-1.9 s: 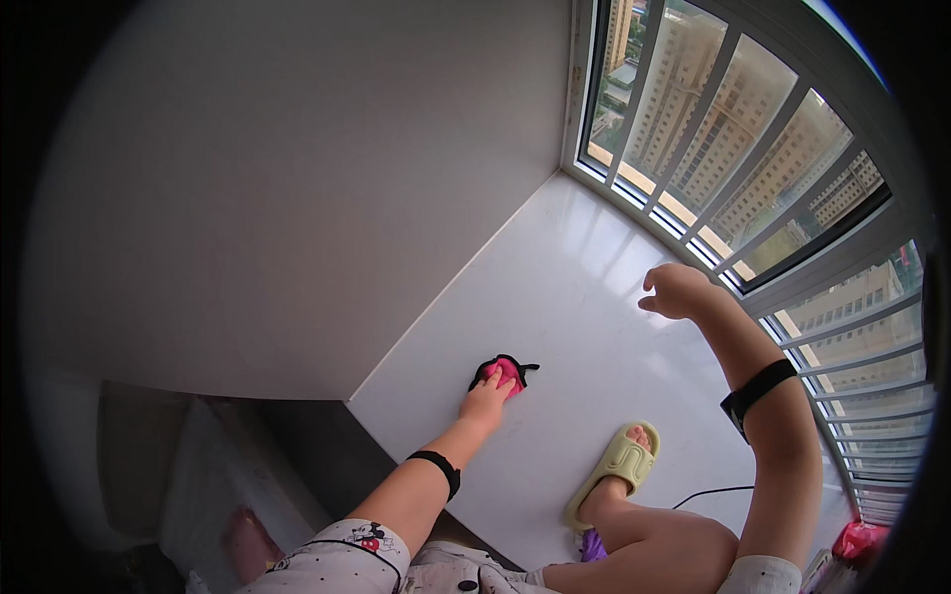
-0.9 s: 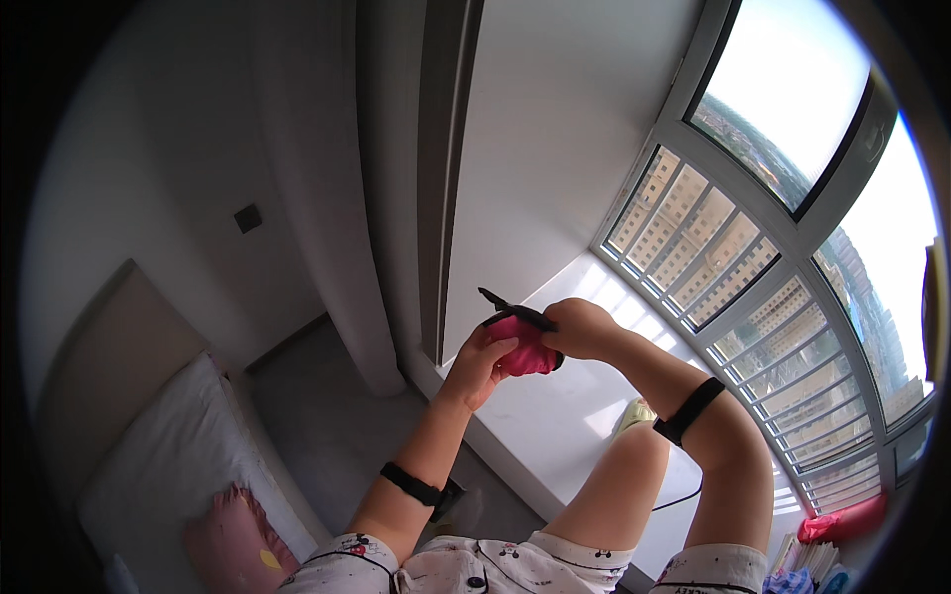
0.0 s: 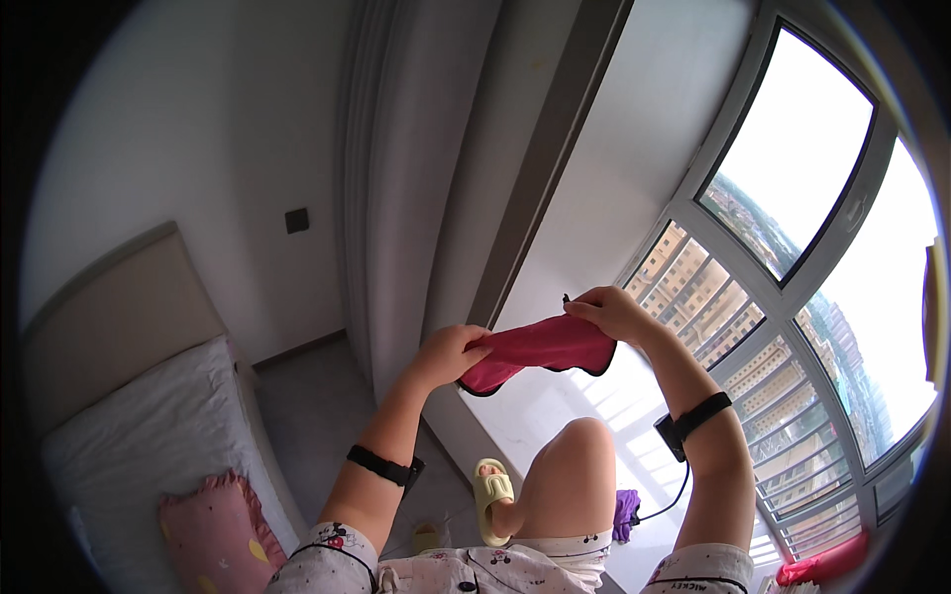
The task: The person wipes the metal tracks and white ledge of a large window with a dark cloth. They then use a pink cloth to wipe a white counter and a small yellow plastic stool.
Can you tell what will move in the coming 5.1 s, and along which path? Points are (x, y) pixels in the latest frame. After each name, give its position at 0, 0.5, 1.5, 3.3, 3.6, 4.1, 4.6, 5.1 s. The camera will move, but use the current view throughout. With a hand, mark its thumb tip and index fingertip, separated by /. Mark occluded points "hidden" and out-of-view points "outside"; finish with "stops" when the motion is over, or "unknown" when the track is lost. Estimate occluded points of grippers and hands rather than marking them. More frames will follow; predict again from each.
pink cloth with black trim: (536, 349) (491, 396) (418, 384) (523, 452) (527, 401) (514, 377) (559, 411) (605, 426)
left hand: (490, 352)/(490, 344) (460, 386)/(457, 408) (415, 383)/(407, 375) (514, 465)/(533, 460) (539, 417)/(536, 402) (514, 389)/(518, 373) (559, 426)/(569, 416) (601, 434)/(611, 431)
right hand: (568, 309)/(570, 312) (517, 387)/(525, 391) (564, 456)/(556, 469) (569, 455)/(558, 472) (567, 457)/(556, 472) (629, 441)/(639, 443) stops

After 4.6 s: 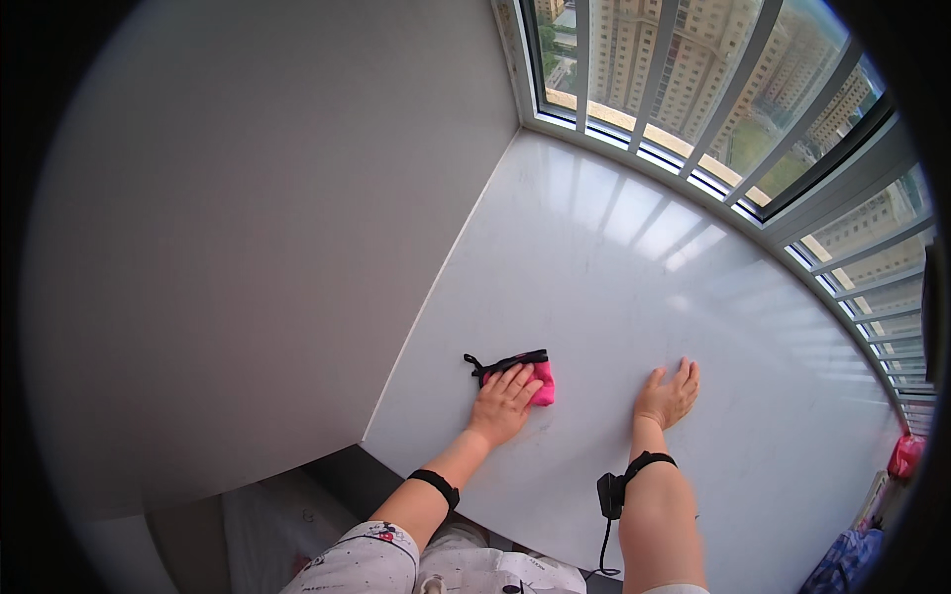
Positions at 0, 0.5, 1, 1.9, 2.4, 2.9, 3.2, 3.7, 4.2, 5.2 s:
pink cloth with black trim: (520, 379) (613, 374) (578, 252) (618, 274) (525, 156) (694, 310) (596, 212) (735, 310) (573, 233) (720, 431)
left hand: (529, 404)/(541, 379) (607, 397)/(625, 381) (599, 278)/(593, 241) (607, 291)/(629, 278) (528, 154)/(524, 145) (679, 322)/(702, 323) (601, 231)/(608, 207) (723, 328)/(743, 327) (586, 245)/(579, 219) (704, 444)/(724, 437)
right hand: (667, 370)/(687, 360) (664, 375)/(685, 363) (662, 381)/(683, 368) (658, 385)/(680, 372) (653, 384)/(675, 371) (651, 385)/(673, 372) (647, 381)/(670, 369) (644, 382)/(666, 370) (642, 377)/(665, 364) (718, 537)/(716, 541)

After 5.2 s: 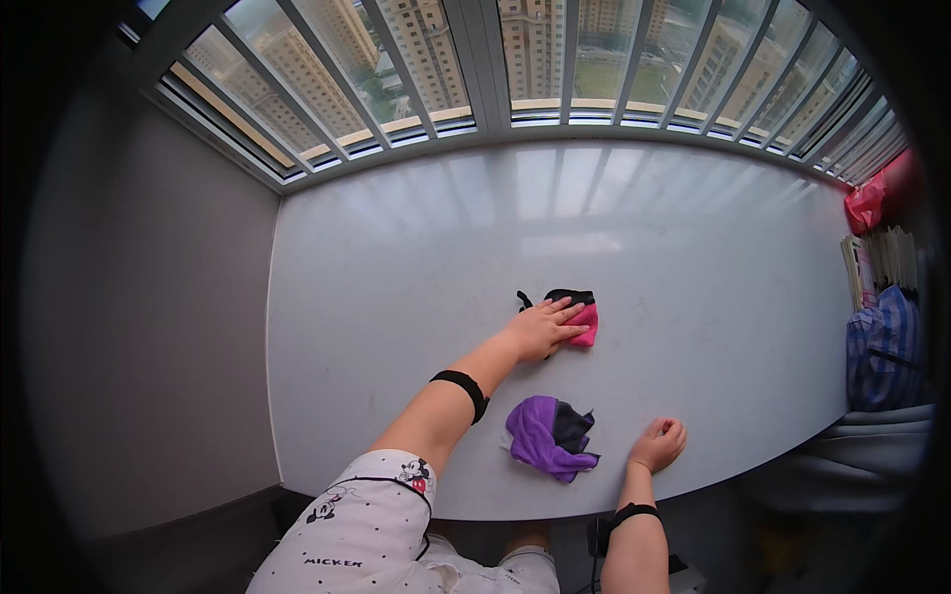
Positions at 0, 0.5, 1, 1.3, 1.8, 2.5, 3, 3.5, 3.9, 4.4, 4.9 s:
pink cloth with black trim: (569, 318) (396, 340) (363, 404) (404, 424) (398, 469) (654, 471) (721, 510) (719, 537) (750, 518) (658, 367) (543, 316)
left hand: (560, 339)/(581, 321) (414, 350)/(404, 325) (375, 422)/(370, 396) (421, 440)/(411, 415) (407, 488)/(406, 465) (646, 492)/(661, 470) (721, 496)/(731, 493) (739, 511)/(741, 486) (718, 438)/(715, 430) (526, 367)/(529, 358) (558, 340)/(554, 313)
right hand: (665, 420)/(668, 424) (663, 414)/(664, 422) (670, 418)/(670, 420) (630, 507)/(622, 508) (585, 543)/(585, 539) (651, 549)/(650, 544) (754, 491)/(738, 483) (736, 534)/(740, 536) (775, 505)/(766, 508) (686, 347)/(673, 342) (682, 328)/(692, 309)

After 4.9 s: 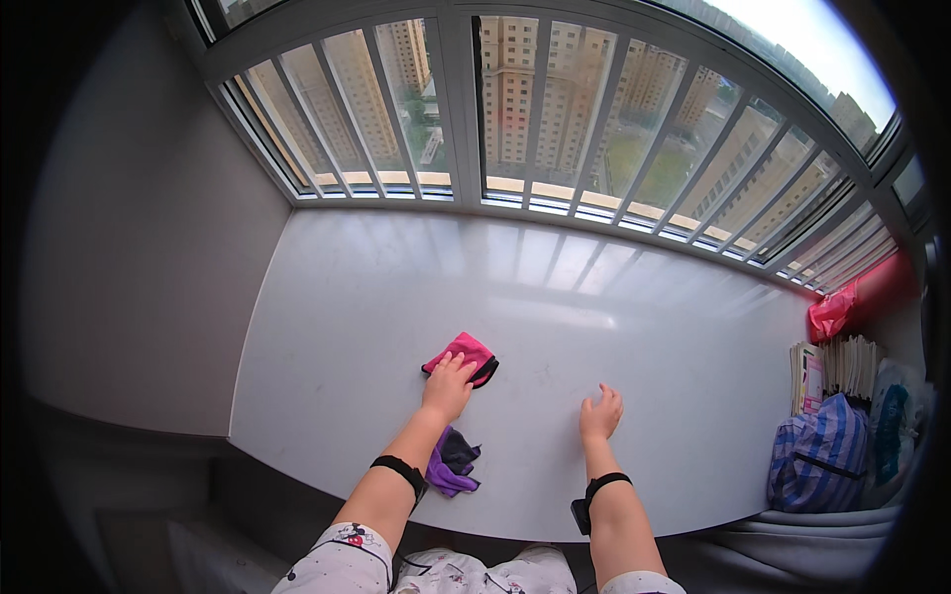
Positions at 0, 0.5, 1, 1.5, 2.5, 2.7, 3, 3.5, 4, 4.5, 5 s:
pink cloth with black trim: (462, 361) (445, 308) (450, 271) (567, 264) (502, 320) (384, 363) (575, 430) (493, 324) (626, 318) (650, 273) (654, 274)
left hand: (470, 383)/(472, 361) (470, 314)/(448, 301) (462, 281)/(454, 263) (582, 274)/(579, 262) (510, 335)/(509, 312) (410, 363)/(389, 348) (598, 450)/(598, 423) (517, 330)/(496, 311) (630, 338)/(635, 319) (668, 283)/(660, 266) (657, 284)/(660, 268)
right hand: (588, 399)/(603, 385) (617, 382)/(633, 370) (619, 388)/(636, 376) (618, 391)/(634, 379) (619, 384)/(634, 370) (615, 381)/(631, 368) (617, 378)/(634, 365) (699, 407)/(712, 400) (701, 409)/(714, 402) (694, 410)/(708, 402) (691, 409)/(707, 401)

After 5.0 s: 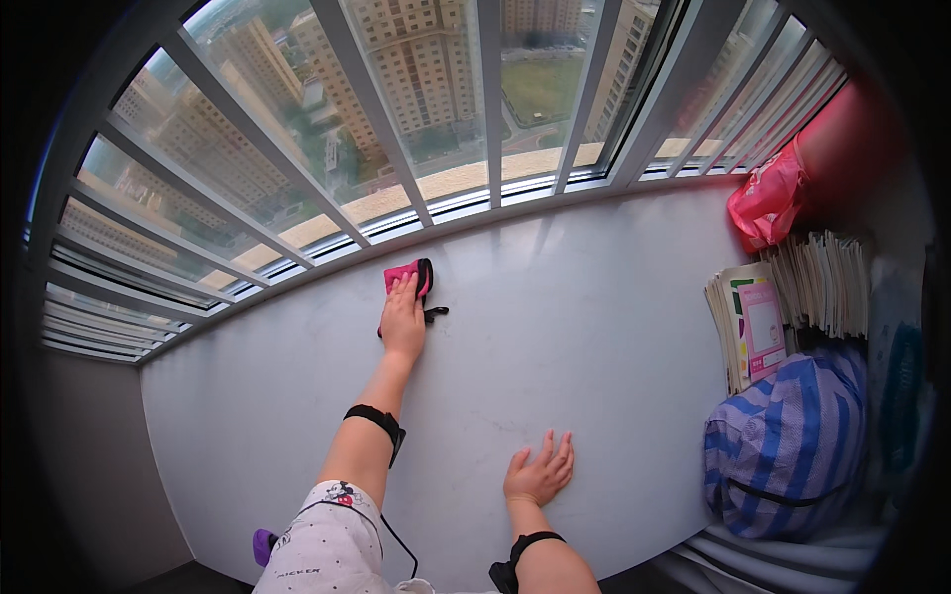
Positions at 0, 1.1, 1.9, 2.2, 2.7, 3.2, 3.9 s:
pink cloth with black trim: (407, 288) (543, 378) (680, 382) (513, 330) (660, 239) (522, 374) (543, 443)
left hand: (417, 299)/(415, 274) (430, 382)/(407, 357) (426, 382)/(404, 356) (426, 386)/(404, 359) (435, 394)/(414, 366) (436, 394)/(414, 366) (429, 389)/(413, 360)
right hand: (531, 451)/(553, 434) (562, 358)/(580, 348) (669, 370)/(694, 362) (494, 366)/(491, 333) (649, 225)/(665, 219) (531, 407)/(508, 394) (545, 469)/(528, 456)

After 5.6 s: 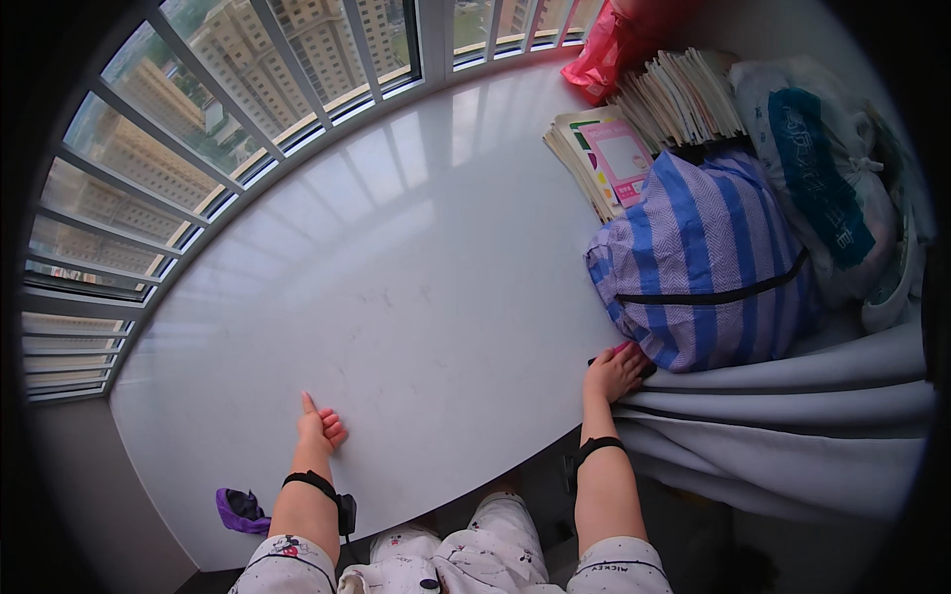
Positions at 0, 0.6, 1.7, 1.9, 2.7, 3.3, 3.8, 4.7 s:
pink cloth with black trim: (626, 359) (522, 262) (528, 427) (359, 502) (304, 469) (358, 327) (412, 296) (309, 317)
left hand: (302, 391)/(326, 410) (302, 399)/(330, 421) (326, 452)/(344, 454) (307, 492)/(321, 499) (292, 474)/(317, 495) (299, 477)/(321, 500) (301, 477)/(323, 499) (308, 477)/(326, 498)
right hand: (607, 348)/(630, 339) (503, 279)/(515, 253) (497, 433)/(511, 409) (364, 521)/(349, 503) (316, 488)/(297, 472) (350, 351)/(349, 326) (385, 300)/(398, 276) (295, 333)/(298, 304)

